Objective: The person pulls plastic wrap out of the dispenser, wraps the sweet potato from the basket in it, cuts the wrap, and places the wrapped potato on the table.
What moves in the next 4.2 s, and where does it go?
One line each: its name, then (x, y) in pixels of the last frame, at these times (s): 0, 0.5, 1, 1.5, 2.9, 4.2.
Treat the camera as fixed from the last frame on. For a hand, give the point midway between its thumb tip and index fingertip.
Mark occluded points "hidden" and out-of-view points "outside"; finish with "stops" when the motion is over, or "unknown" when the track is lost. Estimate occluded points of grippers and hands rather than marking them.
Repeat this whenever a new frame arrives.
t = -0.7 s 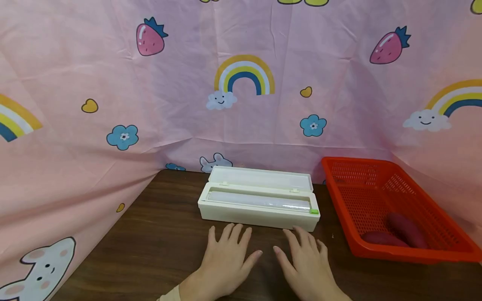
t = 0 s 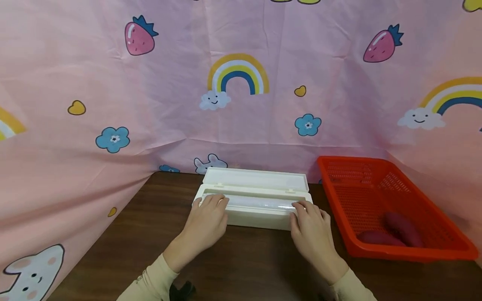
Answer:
left hand: (220, 205) (213, 203) (213, 199) (218, 196) (214, 194) (211, 185)
right hand: (284, 210) (277, 206) (284, 205) (287, 203) (289, 198) (294, 188)

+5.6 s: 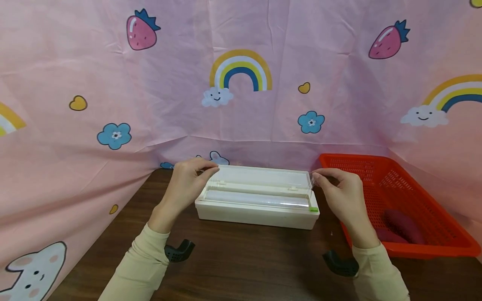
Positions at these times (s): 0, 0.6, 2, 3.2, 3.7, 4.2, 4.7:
clear plastic wrap sheet: (262, 185) (262, 183) (265, 181) (258, 246) (256, 250) (257, 252) (257, 254)
left hand: (211, 170) (209, 166) (207, 162) (194, 280) (197, 286) (197, 297) (198, 290)
right hand: (305, 173) (309, 168) (318, 168) (308, 286) (301, 292) (303, 298) (312, 293)

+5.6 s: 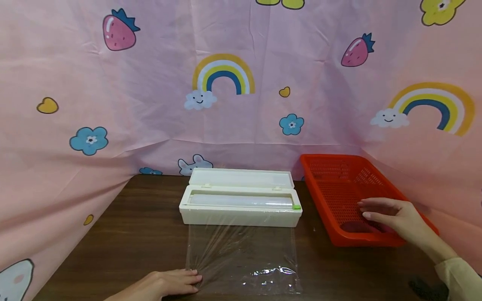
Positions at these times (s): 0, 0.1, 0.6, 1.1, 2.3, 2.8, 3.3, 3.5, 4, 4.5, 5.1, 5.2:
purple sweet potato: (360, 228) (360, 228) (360, 228) (357, 226) (358, 211) (331, 223) (279, 248) (261, 250) (240, 261) (236, 263) stops
right hand: (356, 208) (356, 208) (350, 218) (339, 227) (346, 207) (320, 223) (267, 246) (249, 248) (229, 261) (225, 264) stops

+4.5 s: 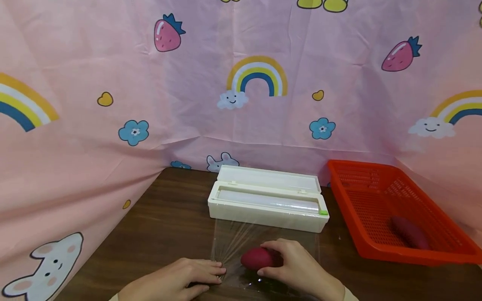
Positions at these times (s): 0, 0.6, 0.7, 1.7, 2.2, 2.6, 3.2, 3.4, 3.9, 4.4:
clear plastic wrap sheet: (264, 253) (265, 252) (265, 251) (268, 242) (274, 237) (275, 238) (275, 237) (274, 237) (273, 238) (277, 249)
left hand: (209, 285) (210, 284) (211, 284) (225, 249) (250, 249) (252, 250) (248, 258) stops
right hand: (251, 260) (248, 260) (248, 259) (249, 260) (249, 259) (249, 260) (252, 259) (252, 257) (253, 259) (301, 292)

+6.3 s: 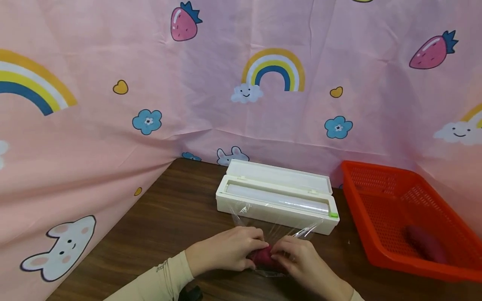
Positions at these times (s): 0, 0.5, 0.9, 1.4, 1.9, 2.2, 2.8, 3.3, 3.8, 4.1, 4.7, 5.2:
clear plastic wrap sheet: (270, 237) (272, 235) (274, 230) (272, 227) (274, 229) (276, 228) (274, 224) stops
purple sweet potato: (262, 257) (264, 252) (263, 247) (264, 239) (273, 240) (274, 239) (272, 231) stops
left hand: (254, 258) (256, 254) (255, 250) (259, 236) (258, 240) (260, 238) (261, 229) (259, 228) (261, 228) (261, 228) (263, 228) (244, 199)
right hand: (264, 255) (270, 262) (262, 256) (264, 240) (267, 233) (268, 229) (275, 224) (270, 233) (273, 230) (274, 230) (274, 230) (290, 220)

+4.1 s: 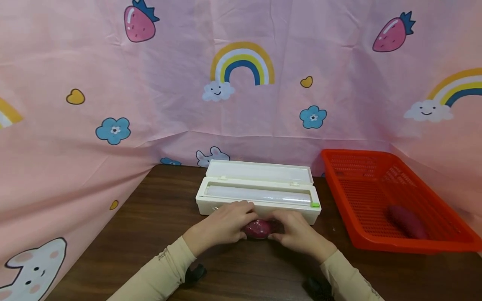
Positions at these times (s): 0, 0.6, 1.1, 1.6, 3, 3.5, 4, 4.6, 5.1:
green slide cutter: (315, 205) (315, 205) (315, 205) (315, 203) (299, 203) (289, 202) (288, 202) (289, 202) (279, 201)
left hand: (245, 228) (246, 228) (225, 200) (207, 189) stops
right hand: (258, 229) (258, 229) (273, 216) (303, 203) (290, 205) (281, 204) (280, 205) (280, 205) (269, 203)

